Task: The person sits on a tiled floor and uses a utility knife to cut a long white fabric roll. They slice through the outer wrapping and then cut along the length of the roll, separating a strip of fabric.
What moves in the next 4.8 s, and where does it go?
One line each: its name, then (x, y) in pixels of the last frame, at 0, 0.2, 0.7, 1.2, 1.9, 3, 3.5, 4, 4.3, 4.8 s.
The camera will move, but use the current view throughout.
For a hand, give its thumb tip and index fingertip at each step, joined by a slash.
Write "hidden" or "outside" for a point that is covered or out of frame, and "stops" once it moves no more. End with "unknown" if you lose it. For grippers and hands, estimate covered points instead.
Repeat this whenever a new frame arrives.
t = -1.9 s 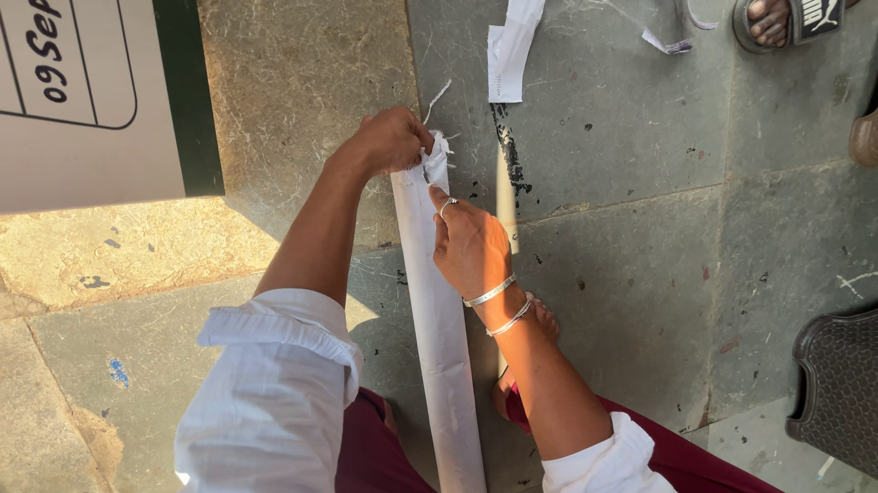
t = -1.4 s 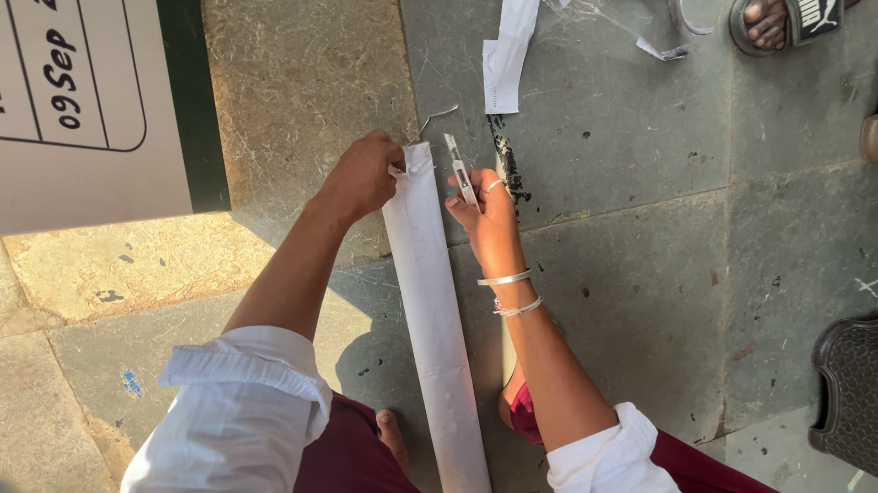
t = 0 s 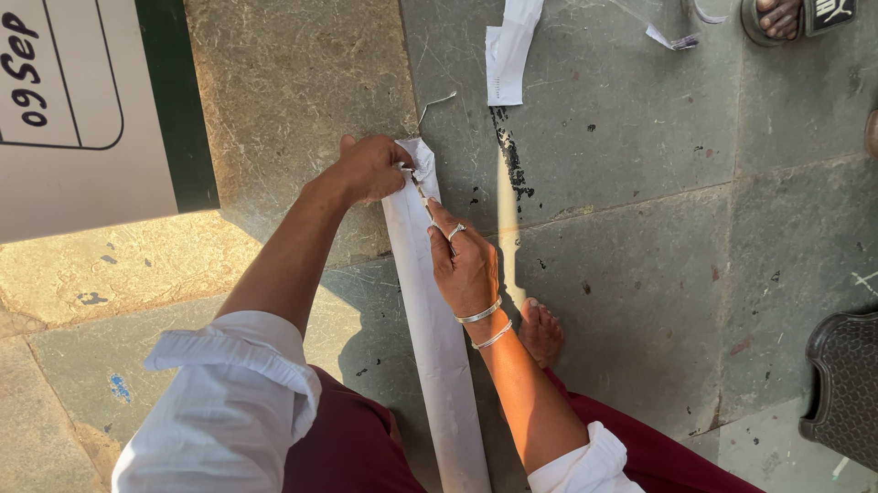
white utility knife: (425, 200) (421, 201) (423, 195) (420, 200) (456, 225) (428, 229) (495, 203) (418, 198) (412, 188) (441, 191)
left hand: (393, 186)/(415, 174) (390, 188)/(419, 173) (426, 164)/(425, 158) (428, 164)/(429, 159) (405, 197)/(392, 196) (397, 206)/(428, 203) (395, 223)/(410, 223) (373, 209)/(382, 206) (364, 213)/(379, 210) (389, 212)/(404, 207)
right hand: (433, 230)/(434, 201) (430, 231)/(428, 200) (433, 222)/(430, 194) (435, 224)/(427, 200) (459, 238)/(456, 211) (447, 266)/(437, 243) (465, 213)/(488, 209) (393, 209)/(424, 200) (409, 199)/(428, 192) (420, 195)/(437, 211)

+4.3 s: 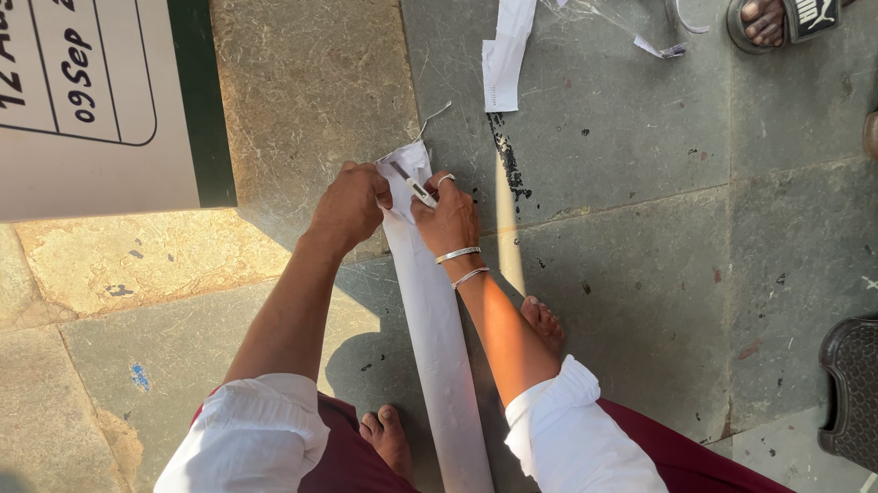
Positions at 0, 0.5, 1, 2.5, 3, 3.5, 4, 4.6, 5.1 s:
long white wrapped fabric roll: (435, 323) (437, 321) (481, 313) (473, 312) (470, 314) (468, 315) (469, 315) (460, 308) (455, 313)
white utility knife: (417, 189) (445, 192) (551, 174) (498, 192) (493, 215) (486, 220) (473, 225) (468, 206) (515, 234)
left hand: (371, 211)/(385, 209) (395, 210)/(409, 206) (346, 204)/(359, 209) (476, 224)/(463, 225) (464, 221)/(459, 222) (461, 223)/(455, 226) (458, 225)/(454, 228) (443, 205)/(444, 205) (451, 229)/(439, 216)
right hand: (414, 199)/(432, 193) (424, 195)/(440, 211) (517, 185)/(532, 189) (499, 206)/(493, 181) (503, 222)/(493, 207) (494, 219)/(489, 217) (483, 231)/(482, 229) (472, 224)/(469, 217) (507, 246)/(512, 243)

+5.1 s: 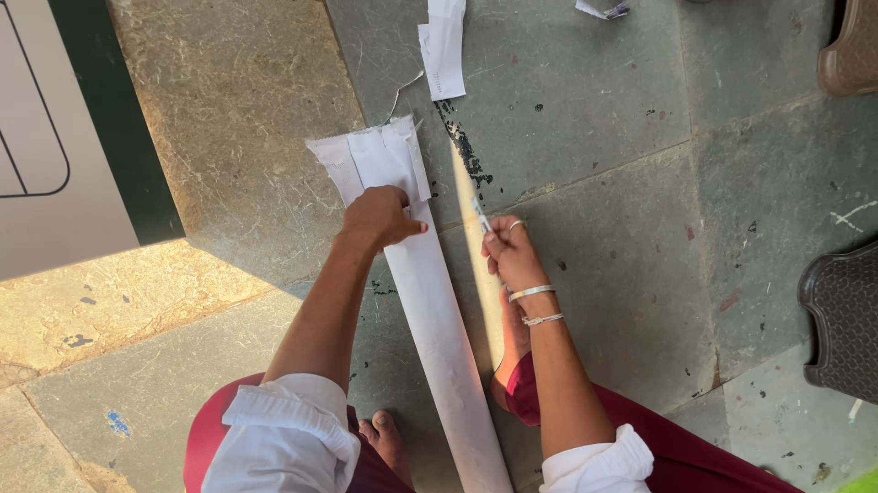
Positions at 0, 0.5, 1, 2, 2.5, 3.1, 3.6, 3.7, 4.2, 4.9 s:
long white wrapped fabric roll: (434, 308) (414, 257) (406, 223) (409, 218) (412, 219) (398, 218) (399, 229) (400, 233) (404, 237) (406, 240)
white utility knife: (483, 220) (441, 194) (426, 86) (389, 19) (414, 114) (432, 217) (420, 188) (417, 173) (405, 167) (395, 153)
left hand: (417, 224)/(404, 213) (385, 87)/(373, 91) (329, 13)/(339, 12) outside outside (323, 96)/(343, 63) (354, 130)/(369, 124) (358, 129)/(374, 126) (373, 112)/(373, 126) (376, 110)/(376, 126)
right hand: (476, 233)/(482, 229) (399, 211)/(429, 213) (424, 104)/(432, 64) (406, 33)/(392, 3) (434, 128)/(415, 104) (400, 235)/(431, 207) (421, 203)/(423, 176) (413, 189)/(415, 159) (406, 176)/(400, 148) (407, 168)/(394, 145)

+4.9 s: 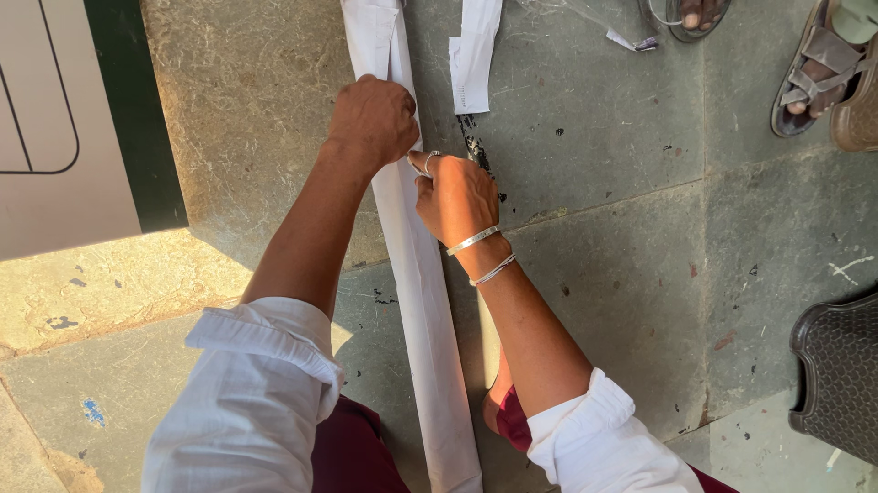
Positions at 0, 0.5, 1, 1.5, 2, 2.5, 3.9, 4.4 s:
long white wrapped fabric roll: (414, 253) (413, 256) (414, 258) (410, 271) (409, 271) (409, 273) (417, 268) (416, 269)
white utility knife: (416, 166) (421, 204) (460, 210) (425, 207) (411, 199) (416, 222) (437, 196) (428, 183)
left hand: (399, 119)/(397, 135) (407, 126)/(396, 136) (391, 170)/(395, 167) (390, 165)/(395, 162) (399, 164)/(392, 167) (398, 151)/(393, 162) (387, 146)/(391, 153) (395, 141)/(404, 144)
right hand: (426, 182)/(415, 157) (439, 225)/(423, 201) (461, 220)/(457, 198) (427, 223)/(423, 198) (418, 211)/(408, 189) (427, 229)/(415, 214) (437, 210)/(436, 185) (430, 194)/(424, 168)

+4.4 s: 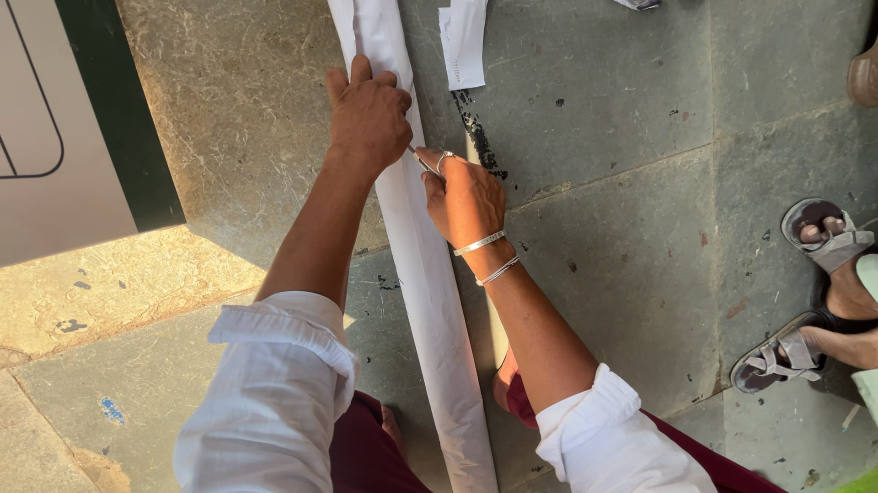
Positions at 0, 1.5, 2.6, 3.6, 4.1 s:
white utility knife: (425, 164) (429, 219) (433, 210) (445, 297) (475, 225)
left hand: (388, 122)/(398, 125) (383, 129)/(394, 132) (400, 169)/(399, 177) (393, 172)/(401, 178) (404, 217)/(405, 215)
right hand: (428, 175)/(420, 148) (443, 231)/(431, 212) (436, 220)/(429, 197) (458, 283)/(444, 278) (470, 233)/(482, 221)

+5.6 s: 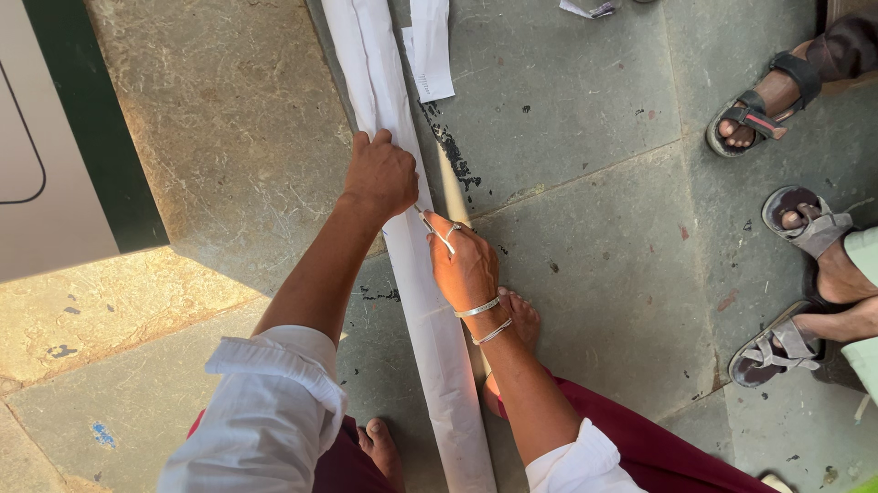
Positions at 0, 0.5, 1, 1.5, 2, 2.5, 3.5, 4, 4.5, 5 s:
white utility knife: (435, 230) (434, 225) (420, 208) (449, 225) (435, 234) (423, 223) (496, 204) (439, 217) (418, 206) (413, 194)
left hand: (408, 181)/(396, 187) (406, 179)/(403, 185) (408, 182)/(403, 181) (395, 196)/(397, 198) (399, 192)/(403, 198) (407, 188)/(406, 195) (401, 208)/(400, 218) (394, 184)/(400, 173) (396, 168)/(402, 176) (400, 165)/(402, 175)
right hand: (432, 233)/(428, 212) (431, 227)/(426, 205) (425, 221)/(418, 203) (452, 237)/(450, 218) (433, 239)/(431, 218) (428, 233)/(423, 213) (494, 188)/(490, 173) (440, 230)/(441, 210) (421, 221)/(420, 196) (420, 210)/(417, 191)

